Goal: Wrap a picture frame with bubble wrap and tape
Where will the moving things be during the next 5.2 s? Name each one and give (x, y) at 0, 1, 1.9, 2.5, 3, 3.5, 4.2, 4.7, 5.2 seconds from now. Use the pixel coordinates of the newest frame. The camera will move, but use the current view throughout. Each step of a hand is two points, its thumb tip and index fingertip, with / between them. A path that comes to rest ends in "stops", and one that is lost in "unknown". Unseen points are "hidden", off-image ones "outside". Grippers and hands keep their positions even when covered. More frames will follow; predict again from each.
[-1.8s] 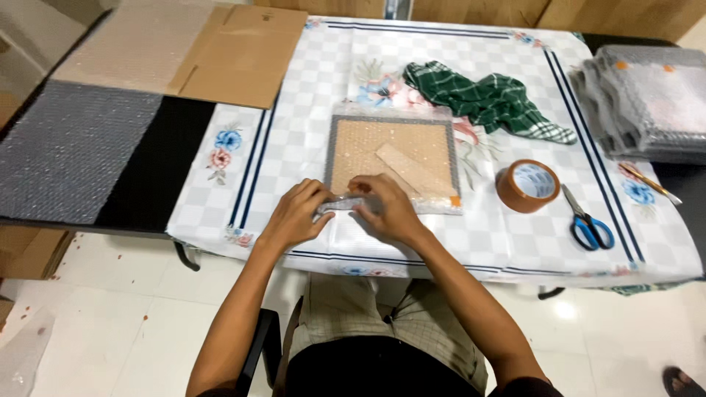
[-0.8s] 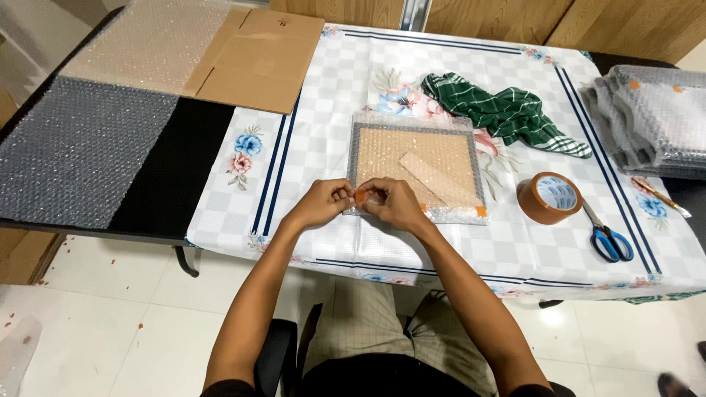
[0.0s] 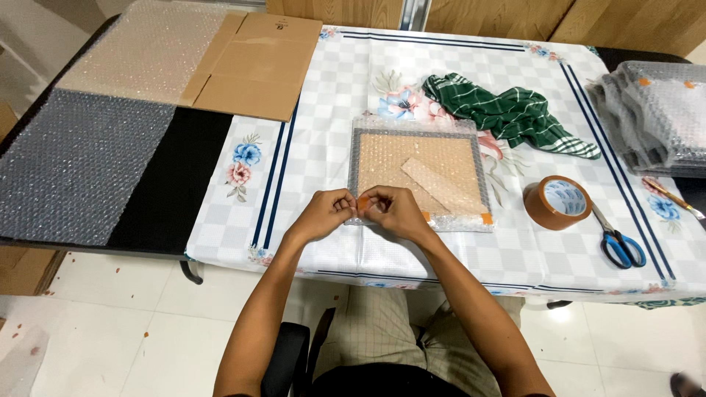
blue-handled scissors: (617, 240) (617, 240) (483, 230) (403, 210) (397, 209) (395, 207) (426, 194) stops
small strip of brown tape: (363, 204) (367, 204) (364, 208) (362, 207) (362, 207) (353, 195) (340, 206) (341, 195) hidden
left hand: (354, 214)/(356, 212) (371, 214)/(366, 204) (365, 202)/(366, 205) (363, 199)/(367, 197) (364, 200)/(367, 198) (360, 192)/(364, 192) (355, 221)/(349, 205) (348, 216)/(344, 201) (363, 209)/(345, 197)
right hand: (363, 216)/(359, 201) (563, 200)/(584, 203) (493, 248)/(484, 226) (415, 219)/(410, 216) (409, 216)/(403, 213) (411, 216)/(404, 211) (364, 220)/(362, 213) (364, 209)/(363, 211) (367, 207)/(380, 186)

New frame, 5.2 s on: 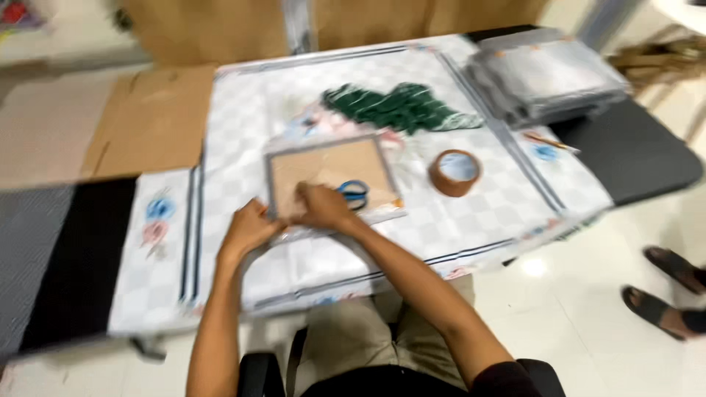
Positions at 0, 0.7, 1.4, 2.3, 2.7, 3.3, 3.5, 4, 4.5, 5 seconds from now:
bubble-wrapped picture frame: (332, 182) (335, 180) (314, 189) (316, 183) (314, 184) (316, 162) stops
blue-handled scissors: (349, 194) (407, 177) (415, 189) stops
small strip of brown tape: hidden hidden (243, 172) hidden hidden (320, 185) (328, 189) (354, 184) (321, 186) (322, 165)
left hand: (286, 224)/(268, 218) (294, 197)/(271, 186) (291, 159)/(272, 145) (364, 188)/(342, 170) (364, 194)/(345, 174) (330, 213)/(324, 186) (331, 216)/(330, 190) (326, 219)/(326, 209) (329, 221)/(325, 212) (322, 207)/(319, 205)
right hand: (288, 221)/(298, 198) (417, 177)/(422, 174) (342, 247)/(348, 251) (370, 140)/(364, 130) (354, 136)/(358, 136) (343, 186)/(340, 169) (328, 191)/(327, 182) (351, 183)/(351, 181) (337, 215)/(324, 188) (330, 204)/(327, 168)

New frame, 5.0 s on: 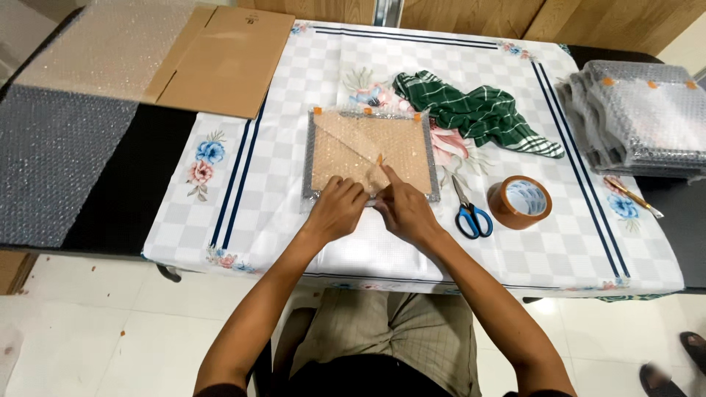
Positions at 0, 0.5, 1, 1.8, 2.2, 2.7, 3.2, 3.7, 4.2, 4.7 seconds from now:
roll of brown tape: (520, 202) (520, 202) (520, 202) (520, 202) (520, 202) (520, 202) (520, 202) (520, 202) (528, 204) (528, 213)
small strip of brown tape: (379, 160) (385, 166) (376, 193) stops
left hand: (365, 201)/(363, 198) (371, 196)/(368, 196) (368, 196)/(367, 196) (367, 196)/(369, 190) (367, 196)/(368, 192) (369, 195)/(372, 194) (377, 194)/(369, 192) (482, 220)/(476, 212) (512, 221)/(507, 187) (519, 247)/(532, 178)
right hand: (375, 202)/(384, 165) (387, 192)/(390, 168) (382, 197)/(377, 190) (373, 193)/(378, 181) (370, 194)/(382, 182) (379, 203)/(378, 202) (444, 213)/(446, 198) (508, 233)/(512, 225) (525, 226)/(549, 212) (540, 240)/(584, 210)

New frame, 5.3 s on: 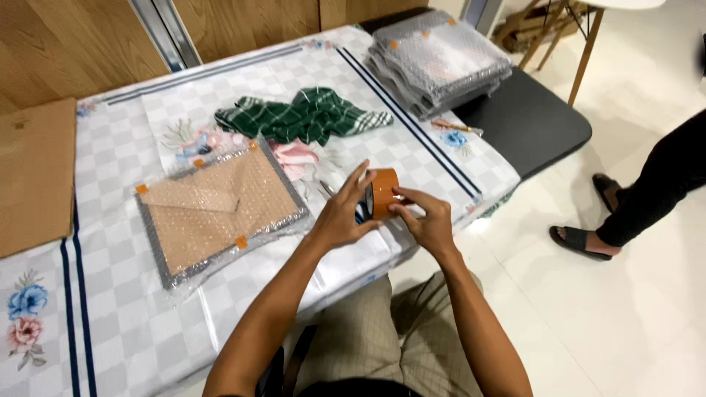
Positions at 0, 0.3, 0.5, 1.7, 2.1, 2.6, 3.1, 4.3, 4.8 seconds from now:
blue-handled scissors: (349, 206) (349, 206) (349, 206) (349, 206) (349, 206) (349, 206) (349, 206) (405, 165) (375, 170)
roll of brown tape: (379, 194) (389, 192) (396, 189) (397, 182) (398, 180) (395, 186) (330, 166) (330, 176) (332, 179)
left hand: (382, 223)/(377, 170) (385, 192)/(386, 185) (394, 188)/(392, 182) (403, 177)/(399, 177) (408, 174)/(404, 168) (404, 170)/(403, 169) (322, 144)/(324, 144) (323, 157)/(326, 155) (327, 182)/(328, 160)
right hand: (390, 206)/(391, 190) (396, 201)/(400, 186) (406, 199)/(408, 182) (410, 176)/(409, 179) (413, 175)/(410, 178) (409, 168)/(407, 173) (371, 155)/(377, 142) (407, 185)/(405, 163) (379, 183)/(373, 169)

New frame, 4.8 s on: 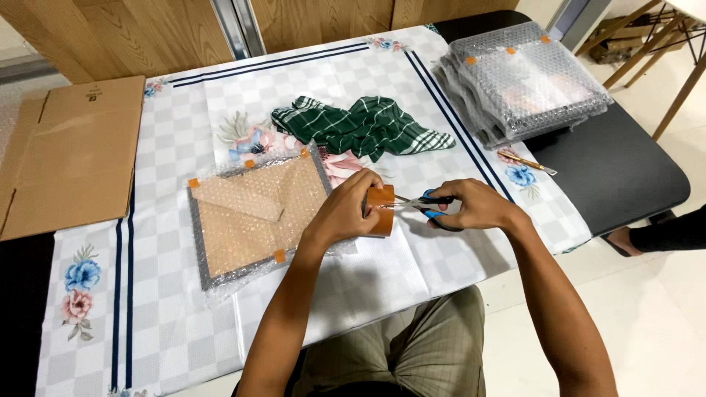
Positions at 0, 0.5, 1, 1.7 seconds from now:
blue-handled scissors: (425, 205) (418, 201) (418, 203) (446, 208)
left hand: (373, 214)/(378, 192) (375, 215)/(379, 192) (377, 217)/(382, 191) (375, 209)/(375, 177)
right hand: (428, 224)/(424, 206) (424, 215)/(417, 206) (426, 220)/(421, 202) (454, 221)/(458, 204)

